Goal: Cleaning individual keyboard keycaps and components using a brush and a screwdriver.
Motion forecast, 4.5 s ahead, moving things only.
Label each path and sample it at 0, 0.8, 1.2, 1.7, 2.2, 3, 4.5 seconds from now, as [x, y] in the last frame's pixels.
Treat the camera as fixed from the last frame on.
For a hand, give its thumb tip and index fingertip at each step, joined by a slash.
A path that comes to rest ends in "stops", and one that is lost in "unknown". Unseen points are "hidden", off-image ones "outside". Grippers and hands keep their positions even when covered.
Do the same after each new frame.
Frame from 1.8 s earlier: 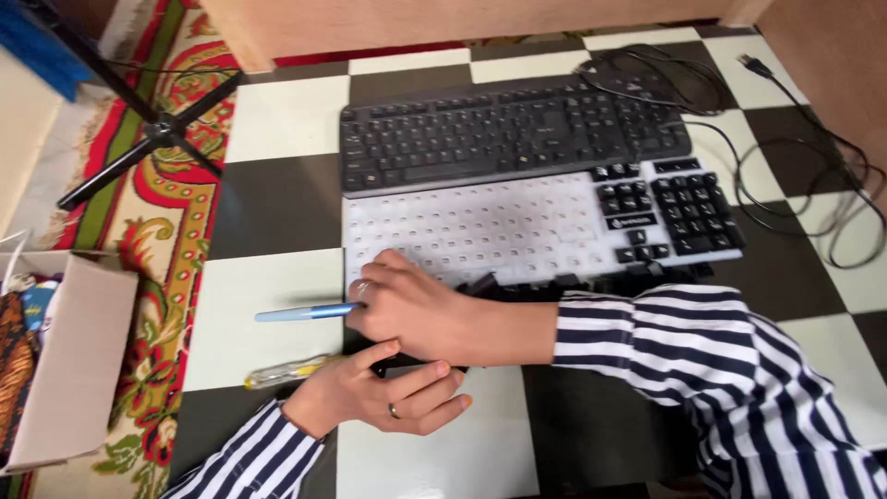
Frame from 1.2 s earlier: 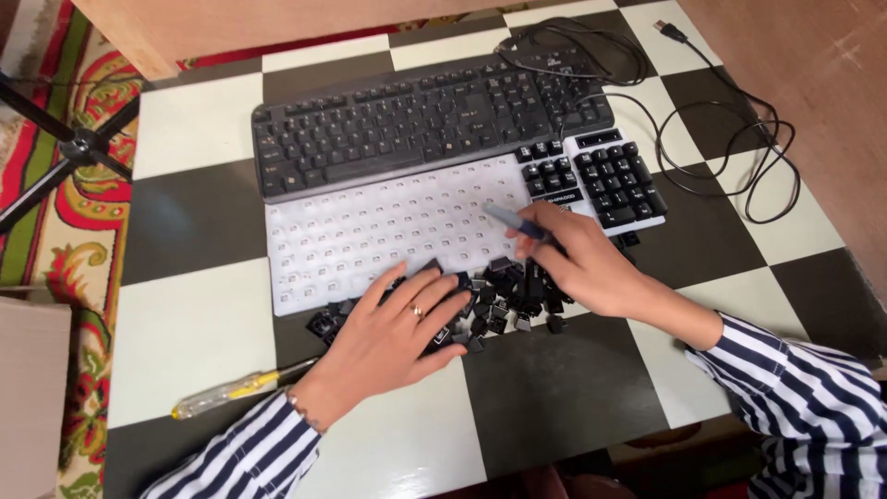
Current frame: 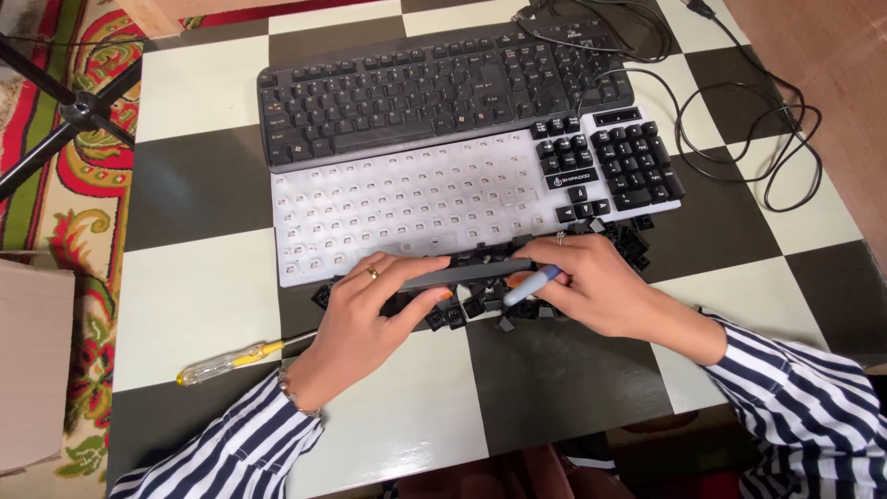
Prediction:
blue-handled makeup brush: [541, 279] [501, 327] [556, 278] [554, 275] [532, 265] [511, 311] [490, 330]
long black spacebar keycap: [464, 273] [465, 261] [464, 261] [463, 276] [445, 239] [456, 236] [449, 234]
left hand: [443, 297]/[442, 260] [441, 295]/[448, 251] [453, 304]/[447, 253] [435, 298]/[449, 267] [400, 264]/[423, 243] [431, 291]/[447, 267] [418, 299]/[431, 237]
right hand: [529, 281]/[516, 270] [486, 335]/[484, 323] [541, 276]/[545, 265] [542, 273]/[544, 279] [534, 285]/[530, 277] [519, 328]/[512, 323] [514, 360]/[493, 354]

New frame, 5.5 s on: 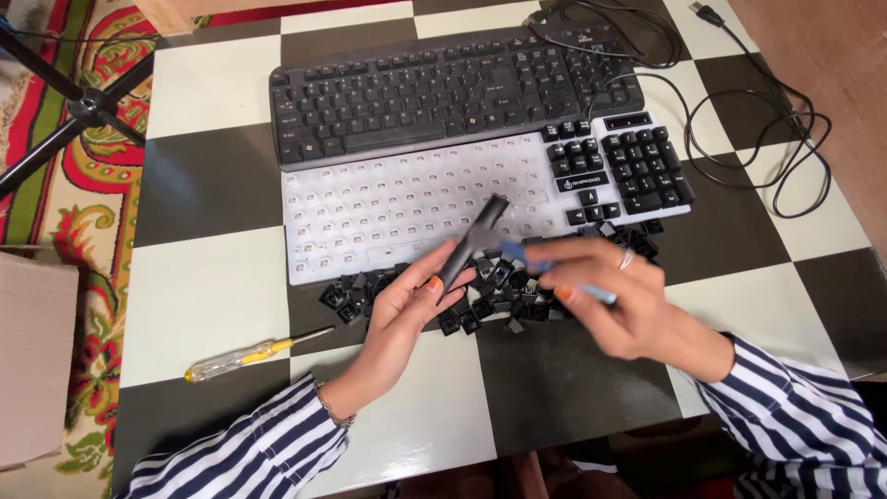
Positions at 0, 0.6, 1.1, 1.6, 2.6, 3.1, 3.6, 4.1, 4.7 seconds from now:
blue-handled makeup brush: [543, 266] [515, 307] [492, 335] [507, 323] [512, 308] [513, 316] [503, 317] [531, 276] [541, 266]
left hand: [436, 281]/[453, 244] [430, 273]/[456, 245] [425, 270]/[453, 242] [432, 274]/[462, 252] [436, 277]/[457, 253] [435, 276]/[466, 258] [430, 276]/[464, 260] [440, 281]/[469, 261] [440, 282]/[473, 265]
right hand: [563, 282]/[551, 279] [545, 331]/[523, 330] [526, 369]/[498, 365] [527, 345]/[514, 340] [534, 335]/[515, 334] [533, 339]/[517, 336] [530, 338]/[508, 342] [549, 298]/[531, 302] [556, 290]/[541, 297]

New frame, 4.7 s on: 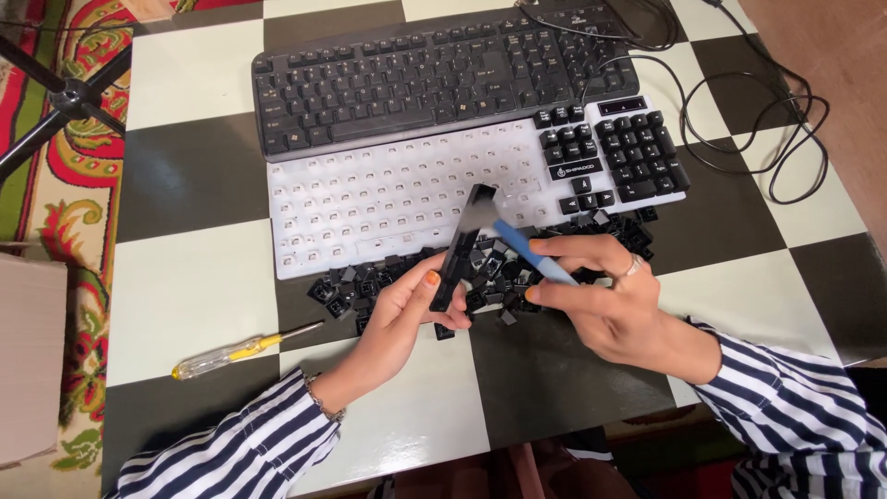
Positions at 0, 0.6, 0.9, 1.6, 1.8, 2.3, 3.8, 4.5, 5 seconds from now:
blue-handled makeup brush: [534, 258] [541, 253] [573, 222] [506, 315] [496, 331] [544, 260] [502, 339] [506, 330] [533, 314]
long black spacebar keycap: [463, 248] [465, 253] [465, 251] [462, 243] [456, 240] [465, 251] [467, 248] [473, 259] [475, 264]
left hand: [432, 275]/[465, 257] [431, 277]/[466, 259] [431, 278]/[466, 260] [430, 274]/[461, 256] [425, 270]/[458, 252] [430, 275]/[468, 259] [439, 279]/[467, 265] [446, 286]/[471, 270] [448, 290]/[475, 274]
right hand: [550, 282]/[534, 289] [560, 273]/[548, 277] [567, 269]/[544, 292] [524, 338]/[520, 337] [513, 357]/[507, 350] [553, 283]/[559, 284] [515, 362]/[525, 358] [527, 363]/[520, 365] [565, 342]/[557, 347]

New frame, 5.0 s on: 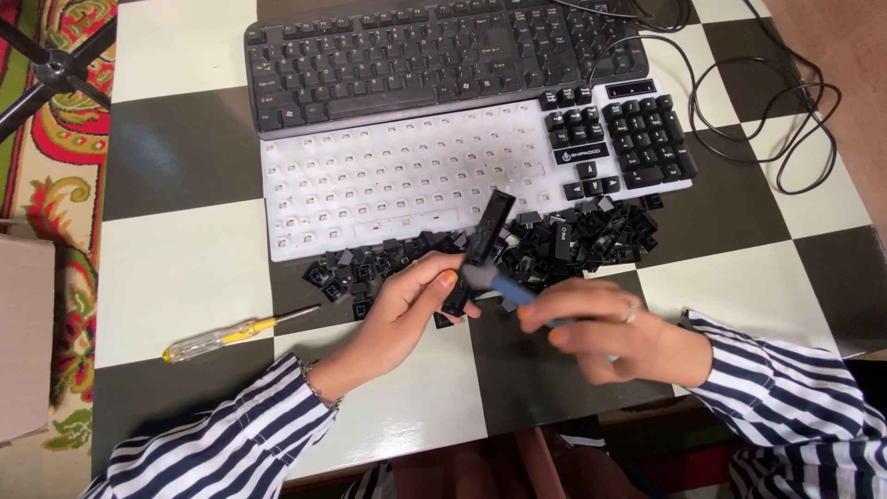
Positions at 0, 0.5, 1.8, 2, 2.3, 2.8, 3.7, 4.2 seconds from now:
blue-handled makeup brush: [538, 304] [569, 267] [538, 307] [575, 280] [554, 302] [522, 313] [521, 309] [512, 317]
long black spacebar keycap: [478, 251] [482, 256] [480, 255] [482, 259] [478, 255] [476, 253] [494, 239] [498, 247]
left hand: [450, 277]/[478, 262] [453, 280]/[479, 265] [458, 289]/[461, 267] [461, 293]/[462, 272] [458, 288]/[459, 268] [459, 288]/[458, 264] [454, 290]/[465, 260] [453, 289]/[462, 249]
right hand: [570, 332]/[562, 337] [593, 291]/[597, 304] [563, 351]/[556, 352] [576, 331]/[579, 339] [565, 356]/[574, 355] [527, 371]/[535, 366] [542, 347]/[529, 351] [546, 350]/[534, 351]

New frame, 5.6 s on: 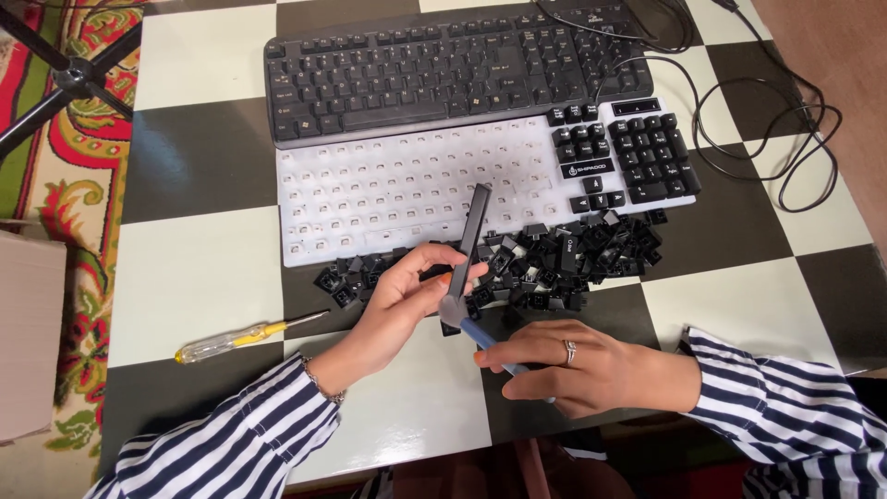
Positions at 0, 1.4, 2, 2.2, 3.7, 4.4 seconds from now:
blue-handled makeup brush: [496, 352] [513, 334] [545, 285] [526, 324] [506, 372] [511, 363]
long black spacebar keycap: [468, 243] [471, 270] [470, 278] [471, 275] [476, 280] [477, 279]
left hand: [441, 279]/[462, 263] [449, 288]/[474, 245] [457, 284]/[477, 245] [455, 285]/[480, 244] [459, 287]/[485, 251] [460, 291]/[485, 252]
right hand: [526, 379]/[513, 388] [546, 369]/[532, 370] [560, 314]/[561, 320] [546, 340]/[551, 347] [511, 398]/[513, 388] [520, 392]/[517, 394]

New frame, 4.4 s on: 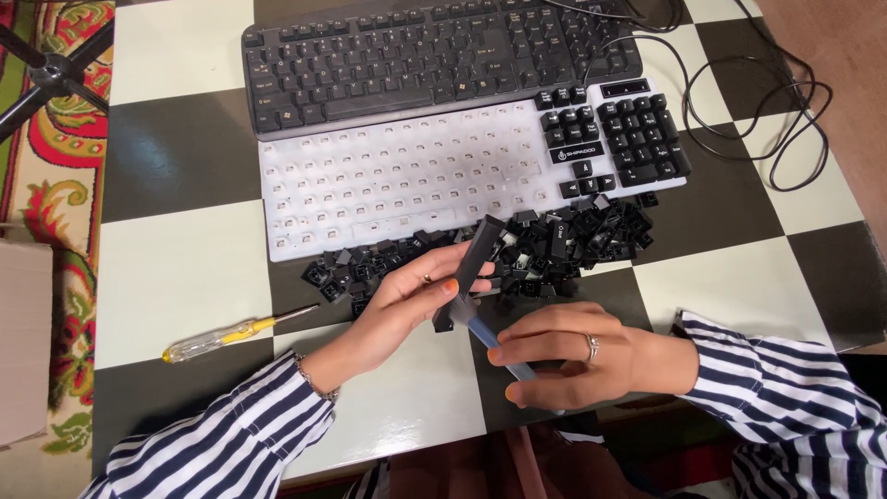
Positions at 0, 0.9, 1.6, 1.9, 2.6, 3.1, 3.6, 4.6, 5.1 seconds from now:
blue-handled makeup brush: [506, 356] [520, 336] [518, 324] [495, 363] [520, 331] [526, 336] [520, 351] [527, 310] [502, 359]
left hand: [453, 284]/[478, 244] [453, 287]/[474, 245] [442, 273]/[469, 243] [443, 269]/[472, 237] [455, 284]/[474, 243] [458, 292]/[477, 247] [462, 298]/[479, 245] [460, 294]/[474, 245] [462, 291]/[478, 265]
right hand: [516, 385]/[513, 388] [530, 386]/[530, 368] [526, 369]/[530, 359] [511, 406]/[503, 395] [526, 377]/[531, 361] [534, 379]/[527, 347] [528, 398]/[531, 385] [525, 360]/[532, 359] [508, 400]/[512, 384]

